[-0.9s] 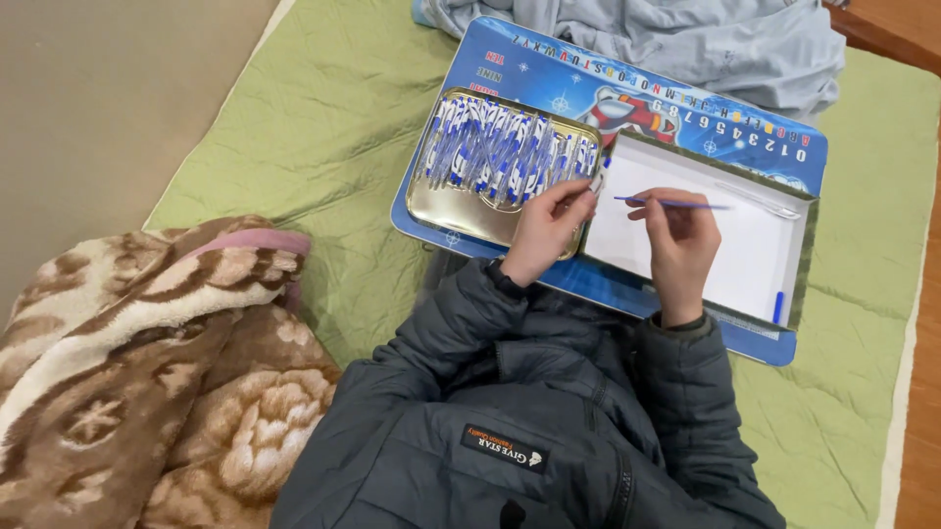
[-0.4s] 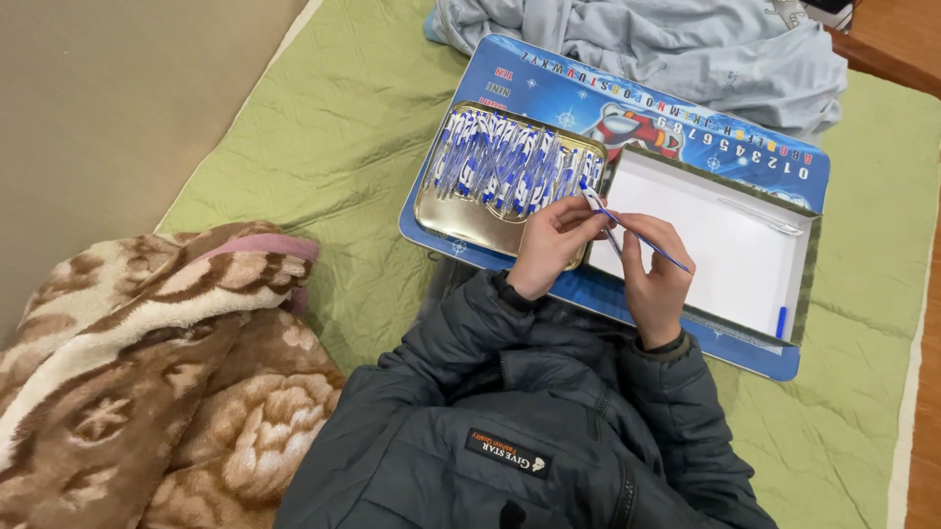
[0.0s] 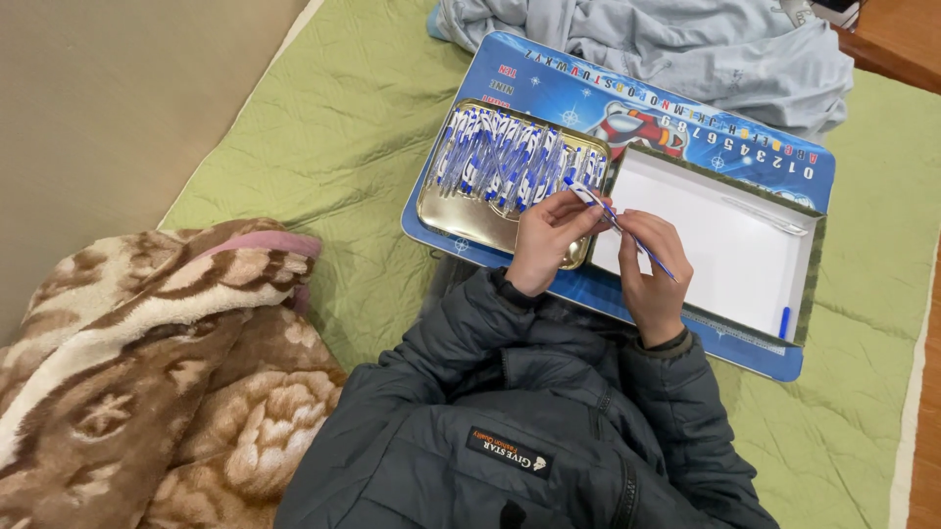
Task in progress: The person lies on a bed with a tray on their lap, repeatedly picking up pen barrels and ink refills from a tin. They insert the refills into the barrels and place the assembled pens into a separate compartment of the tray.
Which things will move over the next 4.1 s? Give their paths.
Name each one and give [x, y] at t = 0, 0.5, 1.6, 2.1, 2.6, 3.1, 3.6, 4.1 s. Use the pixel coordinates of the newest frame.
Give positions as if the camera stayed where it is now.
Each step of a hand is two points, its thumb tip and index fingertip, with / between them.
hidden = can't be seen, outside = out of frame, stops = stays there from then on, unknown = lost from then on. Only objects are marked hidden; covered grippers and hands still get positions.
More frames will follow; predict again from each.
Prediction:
blue ink refill: [644, 247] [642, 250] [714, 267] [810, 263] [749, 271] [705, 266] [734, 242] hidden
clear pen barrel with white label: [595, 206] [603, 208] [625, 256] [613, 247] [622, 256] [634, 239] [699, 233] [786, 199]
blue pen cap: [572, 184] [588, 185] [694, 252] [791, 280] [815, 320] stops
blue ink refill: hidden hidden hidden hidden hidden [642, 246] [678, 244] [670, 246]
left hand: [603, 210]/[598, 194] [605, 213]/[601, 202] [639, 264]/[625, 250] [628, 256]/[629, 245] [620, 249]/[629, 209] [597, 227]/[601, 209] [635, 269]/[641, 258] [633, 266]/[641, 258]
right hand: [625, 229]/[620, 217] [622, 230]/[618, 217] [676, 253]/[674, 241] [786, 263]/[801, 253] [734, 270]/[730, 262] [670, 272]/[672, 257] [690, 240]/[695, 225] [786, 217]/[791, 211]

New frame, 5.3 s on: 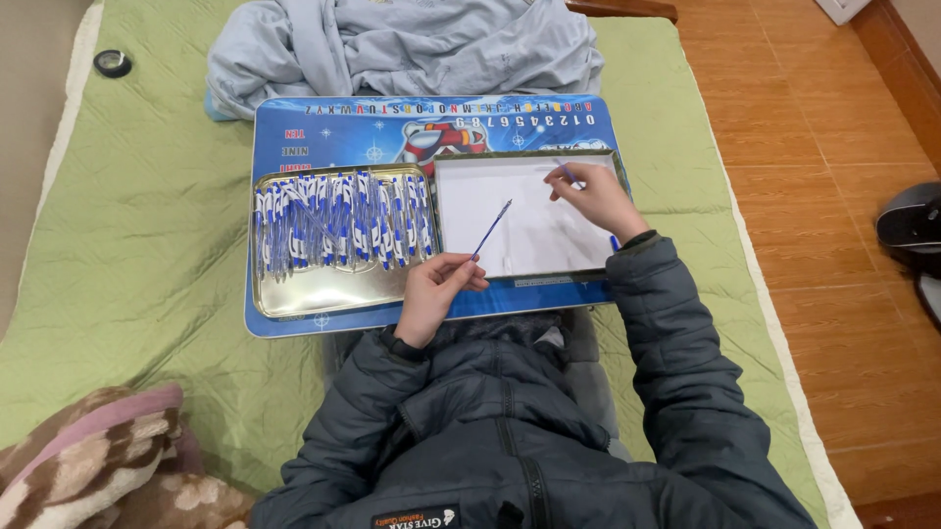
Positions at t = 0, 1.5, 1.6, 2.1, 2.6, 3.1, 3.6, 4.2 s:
blue ink refill: [566, 173] [523, 184] [548, 157] [451, 230] [468, 203] [462, 221] [475, 217] [489, 212]
blue ink refill: [491, 231] [477, 225] [474, 218] [452, 204] [451, 207] [436, 217] [454, 211] [476, 203]
left hand: [470, 266]/[476, 256] [461, 258]/[464, 251] [457, 257]/[460, 251] [442, 251]/[446, 245] [443, 252]/[447, 245] [442, 250]/[450, 246] [432, 249]/[444, 238] [397, 243]/[397, 235]
right hand: [553, 185]/[548, 180] [492, 200]/[487, 197] [509, 173]/[504, 168] [449, 256]/[448, 248] [467, 223]/[465, 219] [444, 234]/[430, 224] [478, 176]/[471, 157] [487, 223]/[485, 220]

